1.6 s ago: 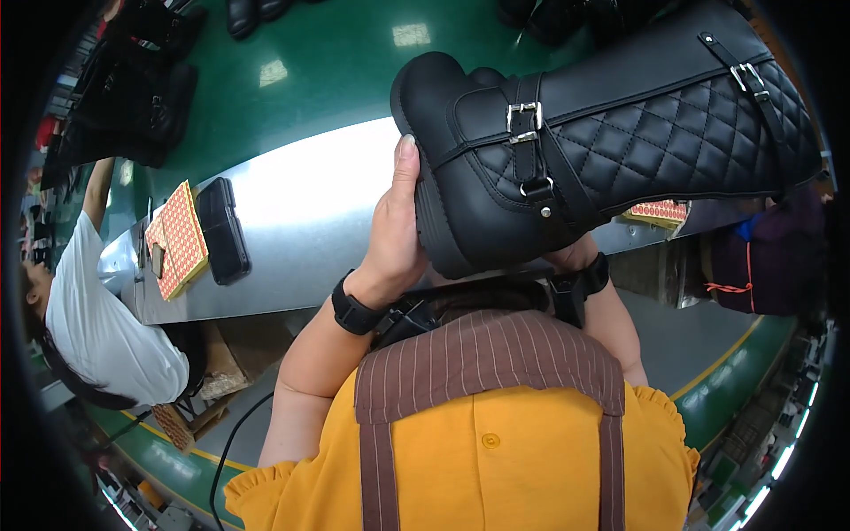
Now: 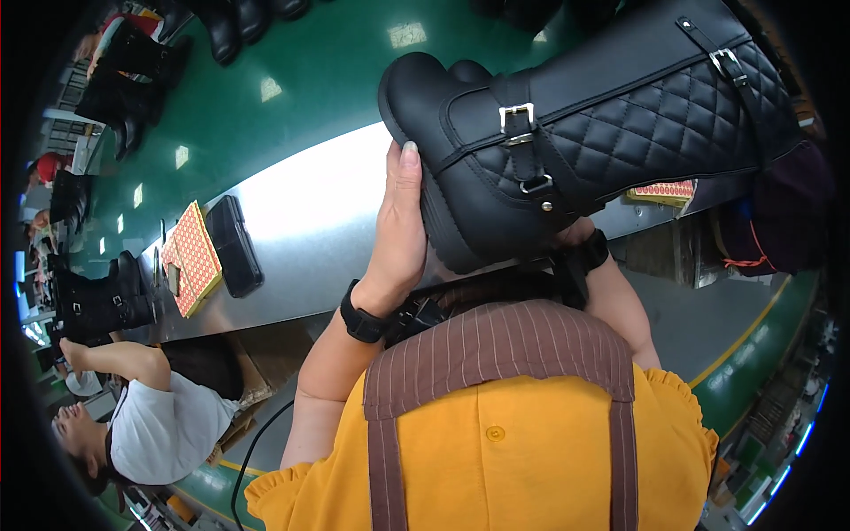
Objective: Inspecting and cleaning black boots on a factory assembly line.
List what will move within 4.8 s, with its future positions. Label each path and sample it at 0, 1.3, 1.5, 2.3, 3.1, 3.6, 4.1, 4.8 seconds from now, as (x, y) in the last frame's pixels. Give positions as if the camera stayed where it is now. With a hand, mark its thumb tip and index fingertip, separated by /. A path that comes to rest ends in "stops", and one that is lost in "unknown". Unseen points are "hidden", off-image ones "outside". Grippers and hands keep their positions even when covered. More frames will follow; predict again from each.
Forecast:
black quilted tall boot: (584, 139) (278, 130) (261, 144) (293, 145) stops
black quilted tall boot: (471, 73) (406, 36) (435, 59) (496, 89) (515, 96) (526, 99) (526, 97) (519, 96)
small metal thread snips: hidden (690, 137) (690, 137) (690, 137) (690, 137) (690, 137) (690, 137) (732, 122)
left hand: (393, 148)/(444, 141) (352, 169)/(342, 150) (339, 176)/(327, 163) (445, 282)/(435, 330) (552, 206)/(543, 175) (555, 134)/(565, 132) (528, 122)/(545, 130) (551, 136)/(556, 138)
right hand: (513, 204)/(495, 164) (561, 127)/(526, 120) (576, 144)/(555, 126) (610, 164)/(585, 146) (625, 172)/(615, 147) (629, 180)/(602, 162) (716, 169)/(713, 165) (728, 130)/(728, 113)

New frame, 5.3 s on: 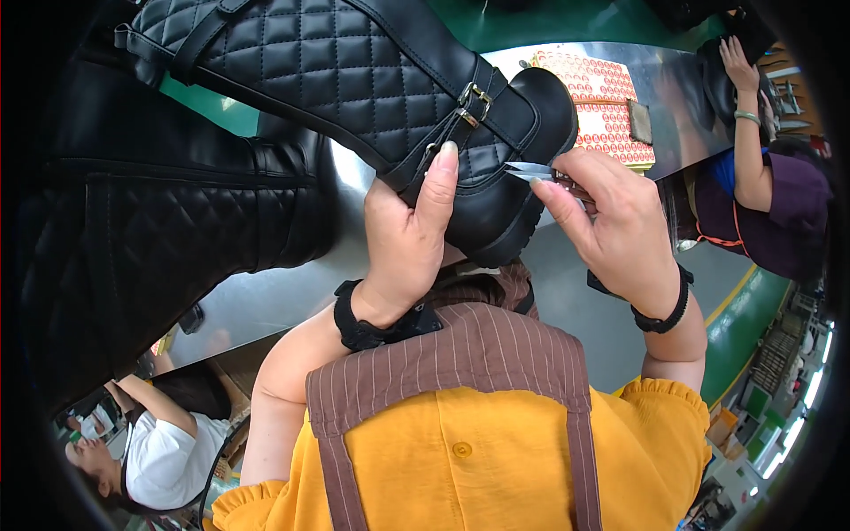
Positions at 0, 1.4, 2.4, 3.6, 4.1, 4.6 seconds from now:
black quilted tall boot: (379, 100) (385, 100) (377, 103) (378, 114) (361, 111) (351, 89)
small metal thread snips: (542, 174) (550, 154) (535, 191) (527, 170) (656, 59) (639, 94)
left hand: (450, 154)/(463, 136) (455, 155)/(464, 141) (436, 154)/(448, 137) (447, 158)/(465, 141) (422, 159)/(446, 153) (421, 169)/(445, 162)
right hand: (542, 188)/(566, 179) (549, 171)/(568, 164) (522, 209)/(553, 189) (526, 174)/(557, 177) (661, 75)/(663, 58) (652, 97)/(648, 75)

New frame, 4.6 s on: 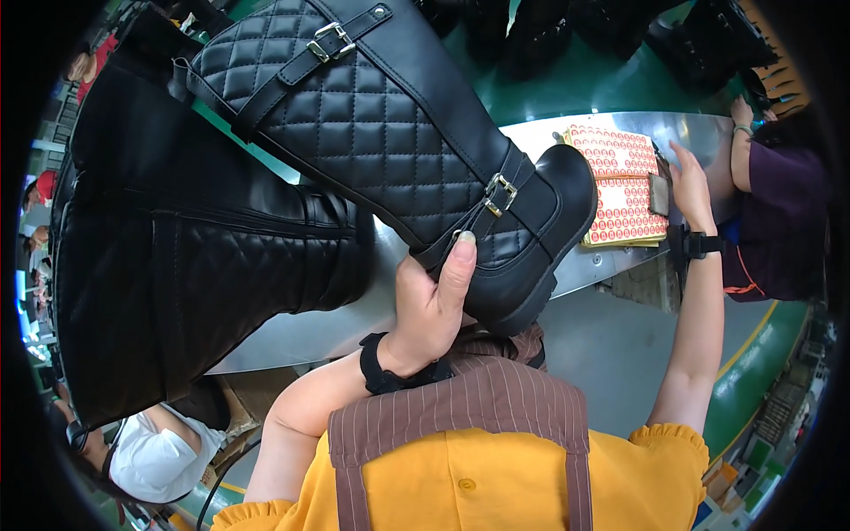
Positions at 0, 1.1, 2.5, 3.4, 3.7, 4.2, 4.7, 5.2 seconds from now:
black quilted tall boot: (199, 252) (199, 252) (204, 279) (169, 319) (494, 282) (449, 224) (237, 86) (250, 140)
black quilted tall boot: (405, 153) (577, 148) (491, 202) (350, 228) (429, 79) (587, 57) (445, 2) (413, 69)
left hand: (465, 241)/(484, 233) (353, 323)/(326, 324) (303, 293)/(338, 248) (339, 345)/(307, 294) (286, 230)/(295, 182) (313, 227)/(348, 203) (252, 256)/(300, 218) (249, 254)/(293, 214)
right hand: (675, 164)/(672, 142) (461, 259)/(485, 207) (461, 278)/(409, 243) (437, 187)/(440, 143) (464, 213)/(425, 187) (502, 222)/(448, 205) (523, 230)/(471, 187) (498, 217)/(449, 193)

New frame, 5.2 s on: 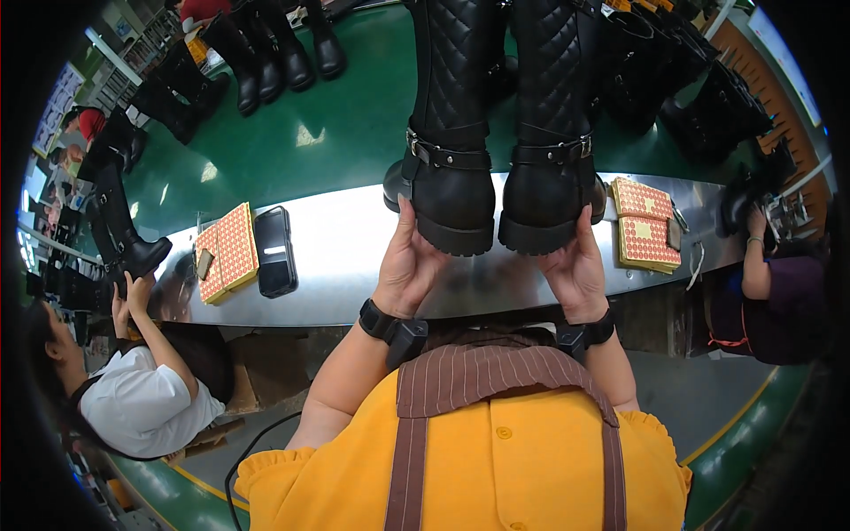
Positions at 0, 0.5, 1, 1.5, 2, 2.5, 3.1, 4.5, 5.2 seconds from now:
black quilted tall boot: (452, 113) (442, 110) (441, 94) (445, 106) (438, 99) (434, 95) (487, 109) (512, 117) (288, 96)
black quilted tall boot: (551, 113) (541, 108) (556, 90) (558, 104) (556, 100) (551, 95) (562, 117) (458, 127) (244, 92)
left hand: (398, 198)/(435, 184) (400, 204)/(436, 189) (404, 211)/(420, 192) (398, 202)/(431, 186) (404, 209)/(427, 194) (402, 211)/(425, 195) (417, 204)/(459, 191) (515, 223)/(482, 184) (303, 99)/(298, 124)
right hand: (587, 210)/(552, 196) (581, 215)/(542, 196) (582, 222)/(552, 205) (585, 216)/(553, 202) (579, 220)/(551, 201) (574, 223)/(546, 205) (527, 255)/(566, 170) (497, 268)/(516, 185) (548, 284)/(552, 269)

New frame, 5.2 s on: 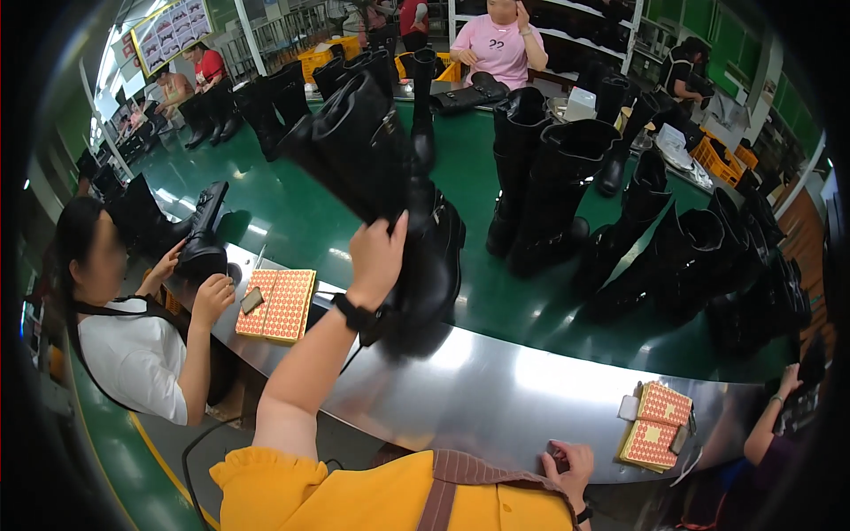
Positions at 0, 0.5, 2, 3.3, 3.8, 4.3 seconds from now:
black quilted tall boot: (392, 199) (490, 118) (469, 119) (474, 133) stops
black quilted tall boot: (352, 186) (439, 121) stops
left hand: (405, 215)/(391, 235) (491, 168)/(468, 149) (482, 181)/(483, 164) (422, 167)/(398, 160) (402, 155)/(396, 153) (387, 153)/(362, 153)
right hand: (549, 457)/(558, 447) (555, 453)/(562, 445) (570, 460)/(573, 458) (566, 466)/(571, 460) (568, 479)/(573, 469) (573, 478)/(578, 468)

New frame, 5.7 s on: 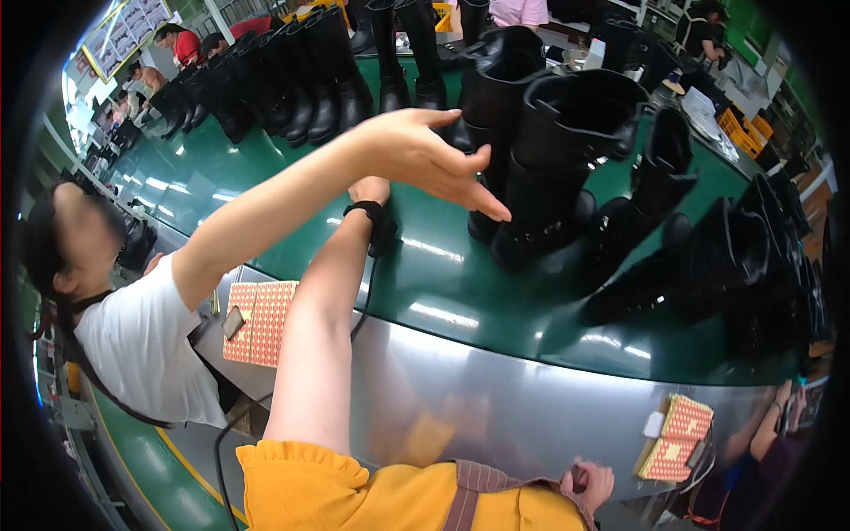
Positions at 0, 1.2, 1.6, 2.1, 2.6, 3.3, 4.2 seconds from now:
small metal thread snips: hidden hidden hidden hidden (720, 438) (707, 427) (536, 490)
black quilted tall boot: (345, 73) (345, 73) (344, 79) (351, 113) (369, 127) (612, 519) (529, 501)
left hand: (385, 157)/(369, 150) (339, 152)/(339, 157) (347, 122)/(345, 133) (350, 175)/(345, 177) (355, 187)/(369, 191) (532, 422)/(564, 423) (497, 434)/(504, 436)
right hand: (568, 473)/(581, 467) (576, 473)/(587, 469) (575, 478)/(584, 473) (575, 475)/(585, 471) (575, 471)/(584, 466) (689, 437)/(706, 431) (536, 471)/(538, 469)

